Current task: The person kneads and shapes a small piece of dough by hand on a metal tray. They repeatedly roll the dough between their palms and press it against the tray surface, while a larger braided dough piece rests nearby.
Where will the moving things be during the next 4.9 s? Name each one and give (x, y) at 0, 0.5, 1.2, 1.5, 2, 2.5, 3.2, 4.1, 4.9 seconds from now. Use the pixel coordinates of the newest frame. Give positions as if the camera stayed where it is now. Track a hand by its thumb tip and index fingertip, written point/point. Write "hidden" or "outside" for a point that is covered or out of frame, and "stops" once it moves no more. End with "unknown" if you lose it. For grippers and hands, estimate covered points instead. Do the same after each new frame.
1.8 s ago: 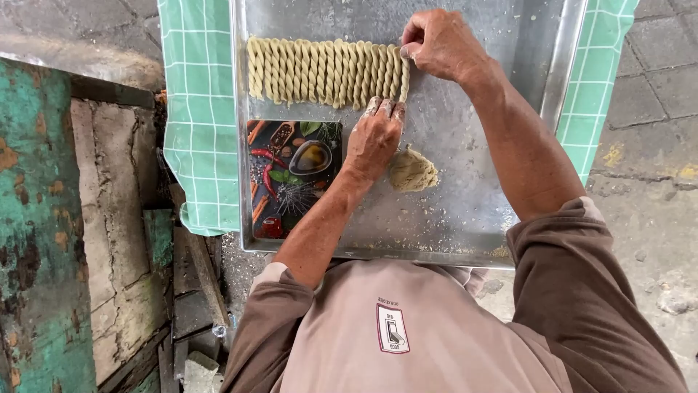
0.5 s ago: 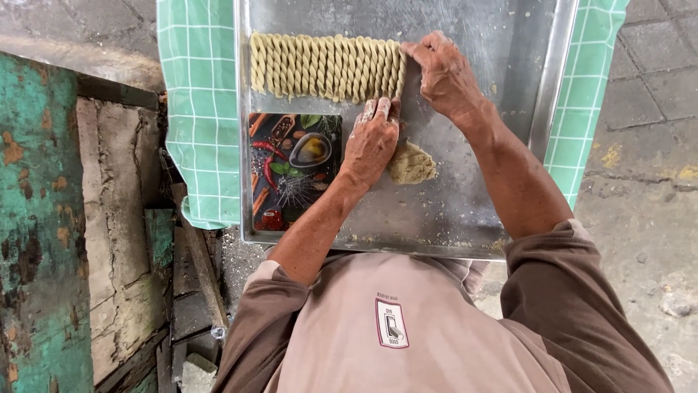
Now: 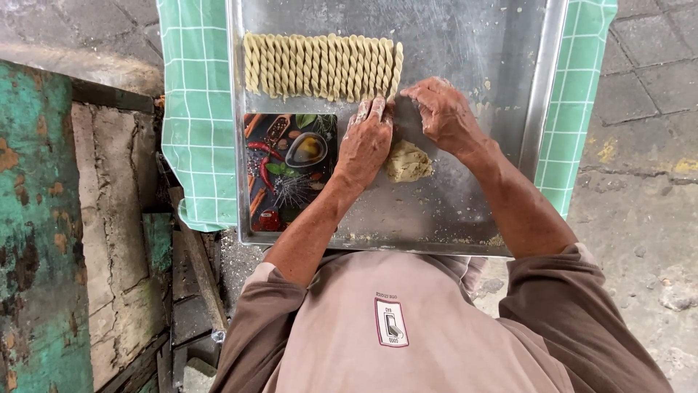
small lump of dough: (408, 163) (408, 163) (408, 163) (408, 163) (408, 163) (408, 163) (400, 161) (392, 153) (369, 148)
left hand: (384, 126)/(391, 106) (381, 129)/(380, 128) (383, 129)/(381, 133) (379, 131)/(379, 138) (377, 134)/(380, 118) (383, 149)/(380, 131) (387, 175)/(389, 152) (355, 165)/(356, 148) (347, 167)/(343, 148)
right hand: (418, 99)/(407, 99) (423, 62)/(403, 44) (421, 52)/(395, 46) (424, 87)/(410, 82) (417, 111)/(398, 106) (422, 121)/(395, 106) (400, 176)/(397, 153) (393, 147)/(392, 141) (371, 167)/(366, 146)

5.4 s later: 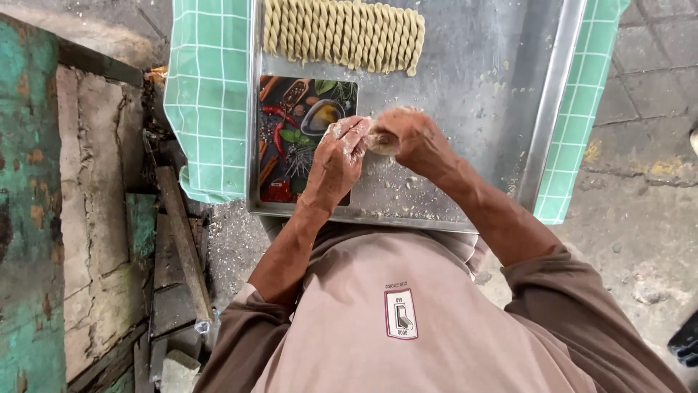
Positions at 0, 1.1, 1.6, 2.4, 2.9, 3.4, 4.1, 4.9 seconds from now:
small lump of dough: (384, 140) (390, 148) (397, 187) (407, 173) (402, 205) (404, 146) (381, 129) (416, 152)
left hand: (368, 138)/(369, 124) (382, 148)/(381, 141) (379, 208)/(380, 210) (382, 168)/(393, 159) (384, 172)/(383, 163) (377, 169)/(378, 157) (355, 161)/(353, 148) (375, 168)/(374, 156)
right hand: (378, 140)/(376, 134) (388, 147)/(383, 142) (394, 209)/(402, 212) (419, 184)/(417, 177) (417, 213)/(416, 208) (422, 135)/(425, 134) (378, 149)/(380, 138) (431, 162)/(421, 147)

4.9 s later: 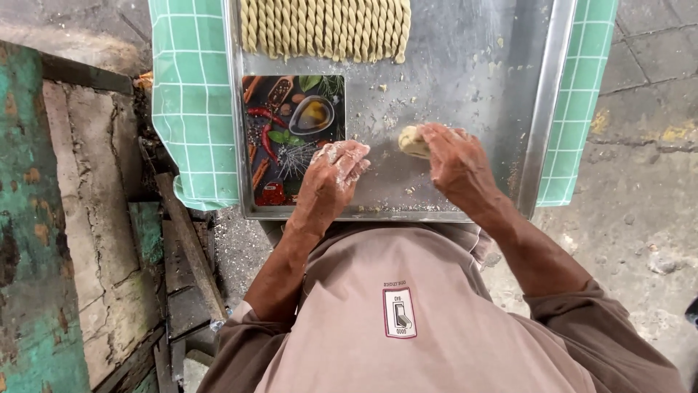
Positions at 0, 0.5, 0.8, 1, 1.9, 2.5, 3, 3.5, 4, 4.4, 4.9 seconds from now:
small lump of dough: (414, 141) (417, 103) (425, 148) (444, 154) (412, 169) (406, 90) (382, 187) (391, 184) (411, 157) (410, 161) (409, 172)
left hand: (371, 163)/(369, 151) (377, 165)/(379, 149) (377, 164)/(378, 151) (379, 165)/(380, 152) (386, 169)/(388, 158) (363, 165)/(365, 148) (367, 163)/(366, 151) (379, 195)/(384, 171) (390, 169)/(383, 148) (401, 172)/(400, 149) (394, 157)/(404, 159)
right hand: (431, 152)/(419, 136) (410, 105)/(416, 45) (420, 166)/(426, 146) (436, 172)/(450, 157) (410, 181)/(418, 173) (415, 95)/(415, 93) (396, 186)/(388, 190) (397, 202)/(396, 183) (426, 143)/(423, 134) (430, 138)/(418, 134) (442, 173)/(409, 114)

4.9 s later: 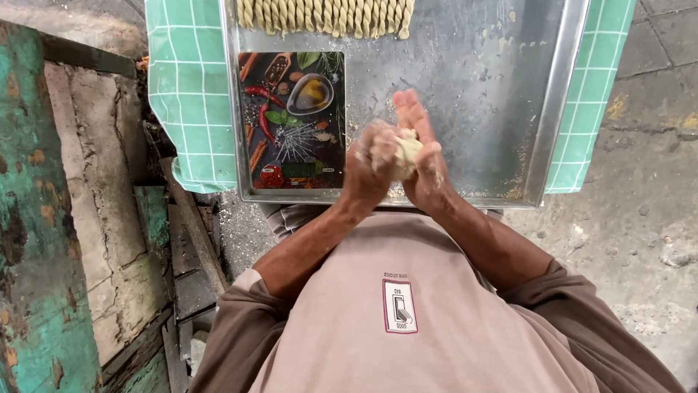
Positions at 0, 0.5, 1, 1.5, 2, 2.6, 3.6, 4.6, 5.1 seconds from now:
small lump of dough: (406, 153) (410, 157) (417, 139) (408, 114) (376, 135) (371, 77) (372, 176) (373, 176) (386, 181)
left hand: (390, 137)/(402, 139) (382, 115)/(360, 75) (412, 115)/(419, 130) (367, 93)/(391, 59) (267, 108)/(304, 58) (266, 120)/(301, 78) (266, 114)/(313, 82) (303, 127)/(343, 103) (304, 124)/(346, 103)
right hand: (439, 152)/(406, 90) (426, 144)/(405, 140) (464, 97)/(430, 81) (403, 122)/(409, 100) (382, 148)/(371, 148) (387, 82)/(385, 84) (388, 179)/(379, 183) (379, 188)/(368, 192) (396, 189)/(383, 193)

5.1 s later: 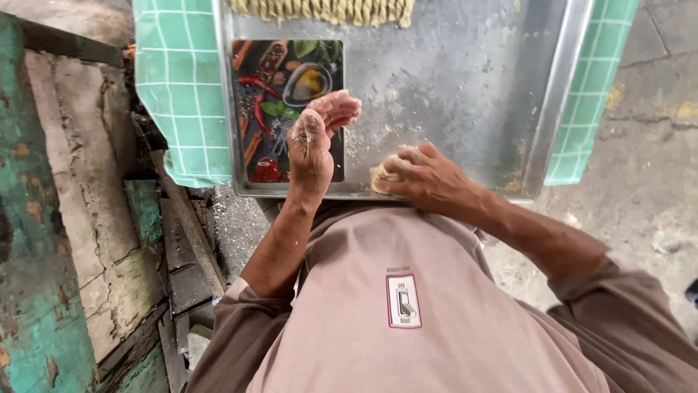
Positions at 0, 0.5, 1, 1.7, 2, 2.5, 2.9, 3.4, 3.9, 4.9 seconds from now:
small lump of dough: (386, 176) (405, 148) (406, 151) (429, 123) (441, 125) (420, 113) (407, 93) (409, 85) (423, 97) (427, 103)
left hand: (305, 117)/(347, 95) (397, 152)/(403, 128) (374, 92)/(414, 77) (412, 104)/(403, 78) (433, 97)/(420, 34) (333, 105)/(349, 44) (398, 94)/(394, 80) (391, 82)/(384, 36) (398, 73)/(413, 96) (393, 74)/(390, 10)
right hand: (397, 184)/(383, 188) (417, 141)/(417, 130) (414, 162)/(400, 145) (470, 90)/(462, 44) (464, 88)/(440, 105) (438, 92)/(430, 87) (429, 71)/(422, 75) (401, 112)/(426, 67) (452, 83)/(431, 90) (450, 136)/(421, 95)

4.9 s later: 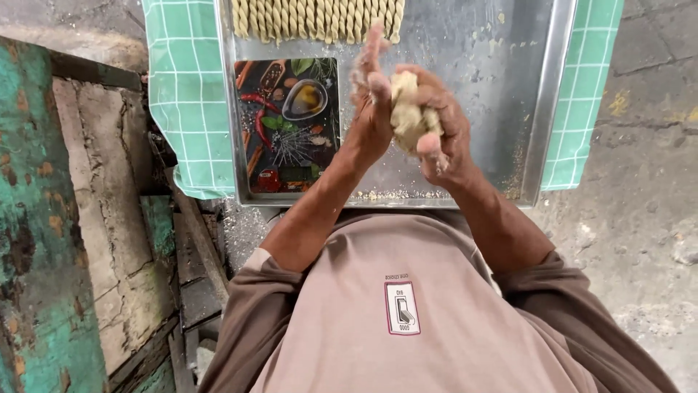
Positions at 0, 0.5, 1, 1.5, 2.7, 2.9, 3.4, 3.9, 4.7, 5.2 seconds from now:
small lump of dough: (410, 112) (393, 121) (399, 122) (424, 99) (386, 101) (409, 86) (408, 116) (401, 102) (405, 112) (419, 131)
left hand: (376, 87)/(375, 30) (303, 106)/(305, 52) (385, 91)/(395, 114) (419, 110)/(411, 55) (334, 69)/(377, 70) (375, 74)/(403, 64) (393, 88)/(414, 106) (378, 69)/(398, 75) (390, 93)/(405, 99) (373, 96)/(392, 48)
right hand: (430, 142)/(403, 105) (400, 100)/(397, 106) (429, 87)/(429, 33) (458, 53)/(428, 49) (387, 140)/(414, 87) (406, 109)/(432, 75) (411, 103)/(396, 108) (413, 110)/(426, 59) (443, 70)/(439, 39) (446, 90)/(425, 111)

